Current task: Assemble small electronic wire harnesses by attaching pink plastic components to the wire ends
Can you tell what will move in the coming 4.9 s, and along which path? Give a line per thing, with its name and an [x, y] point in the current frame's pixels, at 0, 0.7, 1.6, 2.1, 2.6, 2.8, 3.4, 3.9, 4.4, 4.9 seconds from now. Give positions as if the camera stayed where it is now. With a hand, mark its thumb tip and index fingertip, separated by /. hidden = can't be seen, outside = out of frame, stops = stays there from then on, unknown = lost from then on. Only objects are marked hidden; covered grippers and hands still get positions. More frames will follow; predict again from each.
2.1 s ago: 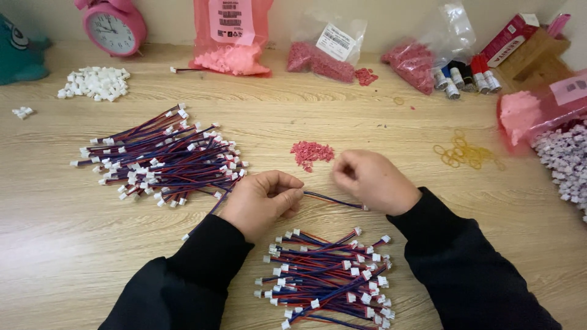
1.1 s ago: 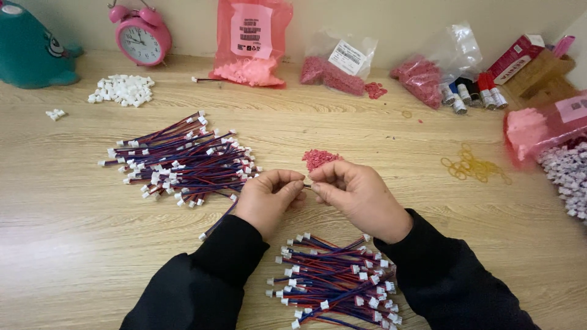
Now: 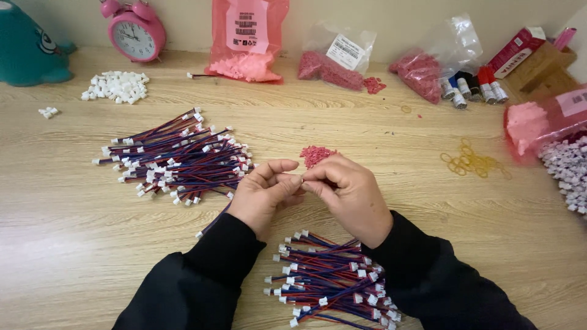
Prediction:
red and blue wire harness with white connectors: [323, 184] [328, 187] [158, 158] hidden hidden hidden hidden hidden hidden hidden
red and blue wire harness with white connectors: hidden hidden [332, 249] [320, 229] [330, 221] [329, 220] [339, 198] [347, 222] [337, 216] [339, 216]
left hand: [299, 178]/[294, 166] [301, 181]/[299, 169] [165, 153]/[161, 136] [298, 205]/[309, 201] [305, 220]/[311, 207] [301, 227]/[308, 208] [302, 224]/[303, 202] [310, 209]/[312, 204] [305, 203]/[307, 195] [306, 200]/[311, 194]
right hand: [304, 182]/[301, 179] [309, 186]/[305, 181] [332, 251]/[342, 245] [341, 231]/[344, 232] [355, 222]/[355, 219] [357, 216]/[357, 217] [363, 197]/[361, 200] [347, 183]/[339, 183] [342, 179]/[336, 175] [319, 188]/[321, 184]

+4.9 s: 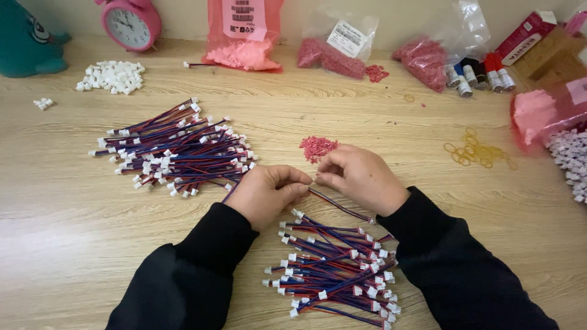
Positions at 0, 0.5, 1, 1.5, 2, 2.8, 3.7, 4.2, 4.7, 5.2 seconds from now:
red and blue wire harness with white connectors: [339, 205] [337, 203] [334, 197] [333, 195] [317, 175] [325, 177] [326, 179] [326, 177] [330, 176] [333, 177]
tiny pink plastic clip: hidden hidden [313, 168] [319, 165] [315, 166] [305, 172] stops
left hand: [306, 189]/[311, 183] [303, 188]/[308, 182] [301, 185]/[305, 180] [301, 184]/[305, 178] [299, 172]/[298, 165] [304, 174]/[299, 159] stops
right hand: [319, 177]/[321, 173] [325, 167]/[329, 167] [326, 177]/[315, 169] [321, 169]/[320, 164] [319, 177]/[316, 164] [309, 179]/[303, 168] [309, 178]/[305, 175] [304, 180]/[301, 172] [304, 181]/[302, 171] [300, 177]/[301, 170]

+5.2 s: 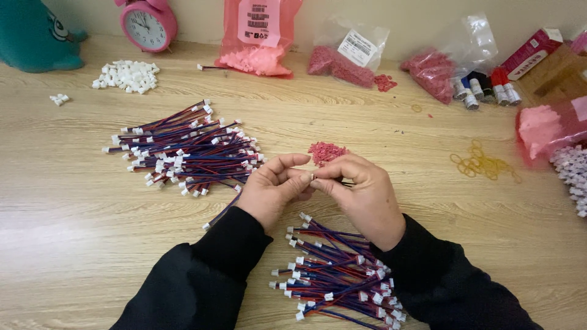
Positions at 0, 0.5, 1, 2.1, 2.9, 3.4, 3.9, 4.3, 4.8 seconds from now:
red and blue wire harness with white connectors: [343, 182] [342, 180] [341, 181] [253, 141] hidden hidden hidden hidden hidden
red and blue wire harness with white connectors: hidden hidden hidden hidden [340, 214] [338, 197] [336, 207] [334, 201] [328, 185]
tiny pink plastic clip: hidden hidden hidden hidden hidden hidden [345, 163] [336, 172] [325, 176]
left hand: [309, 178]/[308, 161] [309, 177]/[306, 159] [311, 175]/[313, 160] [216, 130]/[215, 120] [302, 202]/[306, 193] [299, 185]/[307, 174] [305, 185]/[309, 180] [305, 181]/[306, 178] [305, 179]/[305, 171]
right hand: [312, 181]/[313, 174] [321, 181]/[315, 173] [321, 178]/[315, 172] [327, 228]/[328, 213] [345, 201]/[344, 210] [336, 176]/[337, 170] [345, 163]/[345, 162] [345, 171]/[338, 168] [328, 184]/[324, 173]

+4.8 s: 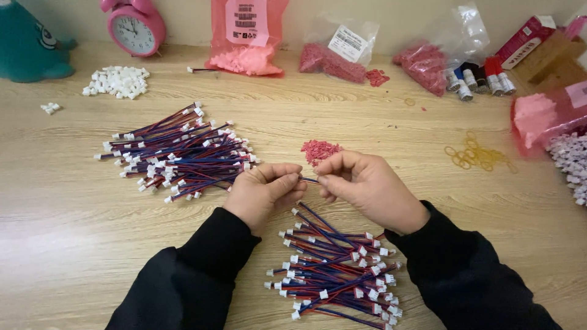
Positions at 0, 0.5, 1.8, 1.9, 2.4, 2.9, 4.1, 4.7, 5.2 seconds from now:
red and blue wire harness with white connectors: [321, 183] [324, 180] [328, 182] [327, 182] [332, 184] [270, 150] hidden hidden hidden
red and blue wire harness with white connectors: hidden hidden hidden hidden hidden hidden [330, 186] [338, 201] [339, 203]
tiny pink plastic clip: [317, 174] [306, 175] [305, 178] [305, 178] [309, 180] hidden hidden hidden hidden
left hand: [298, 178]/[299, 170] [300, 176]/[296, 164] [301, 176]/[298, 166] [301, 175]/[298, 166] [305, 179]/[303, 167] [239, 148]/[237, 133] [300, 189]/[303, 179] [306, 207]/[312, 197] [306, 200]/[310, 196]
right hand: [321, 182]/[317, 171] [311, 178]/[305, 171] [306, 177]/[303, 174] [307, 178]/[304, 174] [312, 183]/[306, 176] [321, 190]/[322, 181] [341, 163]/[330, 161] [337, 176]/[334, 172] [332, 173]/[335, 171]

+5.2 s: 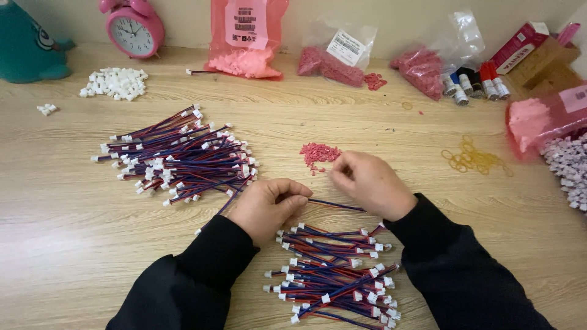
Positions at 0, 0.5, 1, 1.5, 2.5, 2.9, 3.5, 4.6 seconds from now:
red and blue wire harness with white connectors: [339, 205] [349, 221] [345, 220] [342, 213] [342, 213] [342, 213] [341, 205] [325, 196]
tiny pink plastic clip: hidden hidden hidden [337, 165] [334, 166] [331, 172] [325, 176] [317, 175]
left hand: [306, 203]/[310, 198] [311, 214]/[317, 207] [311, 214]/[317, 208] [308, 209]/[313, 203] [309, 209]/[313, 204] [310, 210]/[314, 205] [307, 205]/[311, 197] [303, 194]/[306, 187]
right hand: [332, 176]/[335, 173] [343, 178]/[340, 173] [325, 173]/[327, 171] [341, 167]/[339, 163] [338, 174]/[331, 162] [336, 177]/[332, 169] [333, 182]/[325, 171] [321, 181]/[318, 168]

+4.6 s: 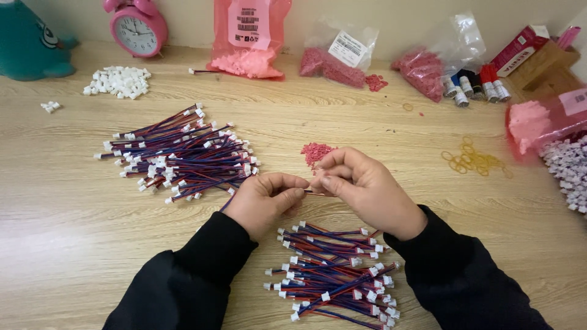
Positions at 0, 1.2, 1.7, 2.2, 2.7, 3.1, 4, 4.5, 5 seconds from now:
red and blue wire harness with white connectors: [326, 195] [333, 189] [325, 186] [337, 204] [336, 201] [336, 202] [333, 184] [333, 187] [337, 188]
tiny pink plastic clip: [317, 174] [309, 187] [313, 175] [325, 170] [321, 171] [315, 179] [308, 181] [307, 186] [308, 187]
left hand: [304, 193]/[307, 186] [306, 189]/[304, 172] [302, 187]/[301, 170] [303, 188]/[308, 183] [303, 188]/[307, 181] [302, 184]/[304, 180] [301, 182]/[299, 174] stops
right hand: [322, 180]/[318, 167] [310, 192]/[309, 184] [316, 176]/[313, 173] [328, 171]/[324, 164] [323, 175]/[322, 160] [316, 186]/[314, 171] [316, 188]/[311, 179] [310, 189]/[305, 183] [315, 189]/[306, 182]

